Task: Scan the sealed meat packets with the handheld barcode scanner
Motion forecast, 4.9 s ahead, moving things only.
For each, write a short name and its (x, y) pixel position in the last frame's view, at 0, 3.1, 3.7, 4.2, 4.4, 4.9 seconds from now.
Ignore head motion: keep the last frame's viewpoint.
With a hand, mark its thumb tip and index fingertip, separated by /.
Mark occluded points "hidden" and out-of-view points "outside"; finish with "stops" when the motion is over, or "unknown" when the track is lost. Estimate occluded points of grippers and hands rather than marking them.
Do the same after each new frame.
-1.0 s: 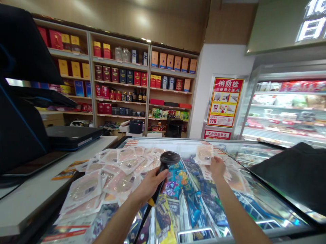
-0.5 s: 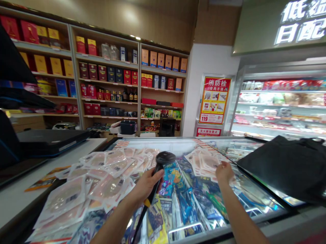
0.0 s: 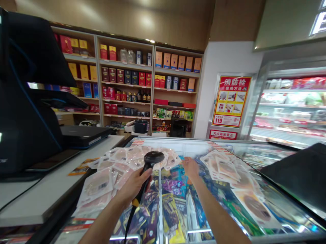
black handheld barcode scanner: (149, 167) (133, 170) (135, 172) (159, 175) (165, 174) (179, 183)
sealed meat packet: hidden (158, 164) (164, 166) (184, 165) (196, 166) (228, 182)
left hand: (153, 169)/(152, 178) (136, 172)/(136, 181) (137, 174)/(137, 184) (161, 176)/(160, 188) (167, 177)/(165, 189) (184, 185)/(181, 195)

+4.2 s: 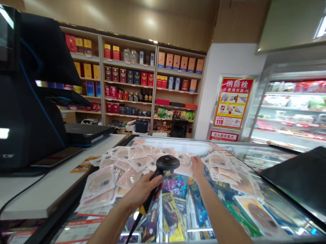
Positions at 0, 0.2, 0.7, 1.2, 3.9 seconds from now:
black handheld barcode scanner: (161, 174) (166, 173) (180, 182) (161, 176) (172, 179)
sealed meat packet: (185, 165) (197, 166) (232, 184) (236, 197) (236, 197)
left hand: (163, 174)/(162, 187) (168, 176)/(167, 188) (185, 184)/(182, 194) (163, 178)/(161, 189) (175, 182)/(172, 192)
right hand: (193, 157)/(192, 158) (204, 159)/(204, 160) (237, 175)/(237, 169) (203, 164)/(203, 160) (205, 161)/(202, 163)

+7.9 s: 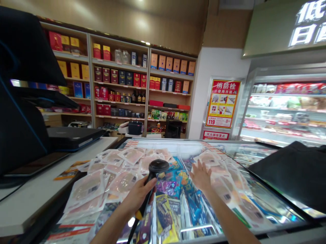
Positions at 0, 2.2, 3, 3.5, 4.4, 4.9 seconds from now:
black handheld barcode scanner: (153, 176) (137, 169) (149, 177) (134, 175) (133, 178) (133, 179)
sealed meat packet: hidden (151, 171) (174, 153) (189, 156) (195, 164) (196, 164)
left hand: (157, 178)/(155, 190) (139, 169)/(139, 179) (150, 181)/(150, 192) (138, 178)/(137, 188) (135, 179)/(135, 190) (135, 179)/(135, 190)
right hand: (192, 171)/(194, 164) (150, 174)/(154, 169) (176, 160)/(177, 159) (192, 162)/(191, 161) (180, 163)/(182, 164) (162, 166)/(165, 167)

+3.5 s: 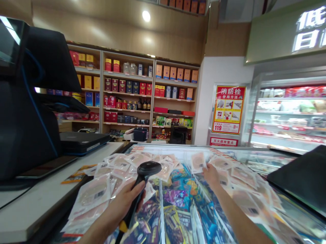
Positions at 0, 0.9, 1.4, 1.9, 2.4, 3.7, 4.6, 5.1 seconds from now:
black handheld barcode scanner: (143, 180) (142, 183) (142, 184) (153, 183) (151, 182) (147, 171) (154, 176) (155, 177)
sealed meat packet: (198, 162) (206, 171) (207, 171) (207, 171) (207, 171) hidden hidden hidden
sealed meat packet: hidden (164, 171) (165, 170) (183, 166) (183, 166) (213, 173) stops
sealed meat packet: hidden hidden hidden hidden hidden (166, 166) (186, 164) (186, 166)
left hand: (147, 183)/(147, 195) (144, 184)/(144, 197) (144, 184)/(143, 196) (155, 186)/(154, 202) (154, 184)/(152, 197) (150, 170)/(150, 180) (157, 178)/(157, 190) (157, 180)/(158, 189)
right hand: (202, 168)/(201, 167) (190, 170)/(192, 171) (170, 172)/(173, 174) (190, 169)/(189, 170) (191, 169)/(190, 170) (186, 165)/(188, 165) (191, 164)/(193, 162) (191, 165)/(193, 163)

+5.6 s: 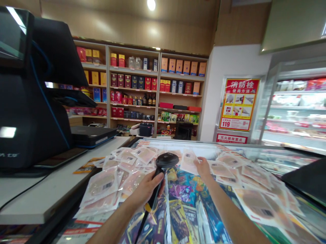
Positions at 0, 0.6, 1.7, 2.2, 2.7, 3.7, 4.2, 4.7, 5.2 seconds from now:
black handheld barcode scanner: (161, 169) (157, 167) (156, 166) (154, 164) (154, 164) (157, 167) (160, 168) (161, 168) (163, 168)
sealed meat packet: (190, 162) (204, 162) (217, 167) (217, 167) (217, 167) (217, 167) (217, 167) hidden hidden
sealed meat packet: hidden hidden (177, 160) (179, 163) (178, 162) (176, 168) (192, 164) (207, 159) (218, 165)
left hand: (163, 174)/(164, 184) (160, 169)/(160, 179) (160, 168)/(160, 179) (158, 166)/(157, 176) (157, 166)/(157, 177) (160, 169)/(160, 179) (161, 169)/(162, 178) (162, 170)/(162, 180) (164, 171)/(165, 182)
right hand: (196, 161)/(197, 158) (211, 160)/(212, 157) (182, 159)/(185, 163) (187, 161)/(188, 163) (185, 162)/(187, 159) (182, 169)/(183, 167) unknown

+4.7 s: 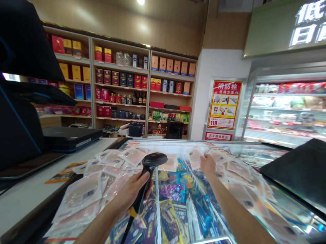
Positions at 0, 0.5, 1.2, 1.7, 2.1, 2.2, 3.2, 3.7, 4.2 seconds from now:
sealed meat packet: (196, 158) (207, 163) (207, 163) (207, 163) (207, 163) (207, 163) hidden hidden hidden
sealed meat packet: (169, 163) (169, 163) (166, 164) (176, 158) (181, 157) (182, 156) (206, 162) stops
sealed meat packet: hidden hidden (166, 159) (166, 159) (166, 159) (166, 159) (166, 159) (166, 160) (173, 156)
right hand: (202, 157)/(203, 157) (214, 162)/(216, 160) (175, 164)/(176, 163) (183, 160)/(182, 159) (187, 159)/(186, 158) (189, 158)/(188, 157) (208, 156)/(210, 153) (171, 165)/(177, 162) (182, 160)/(184, 159)

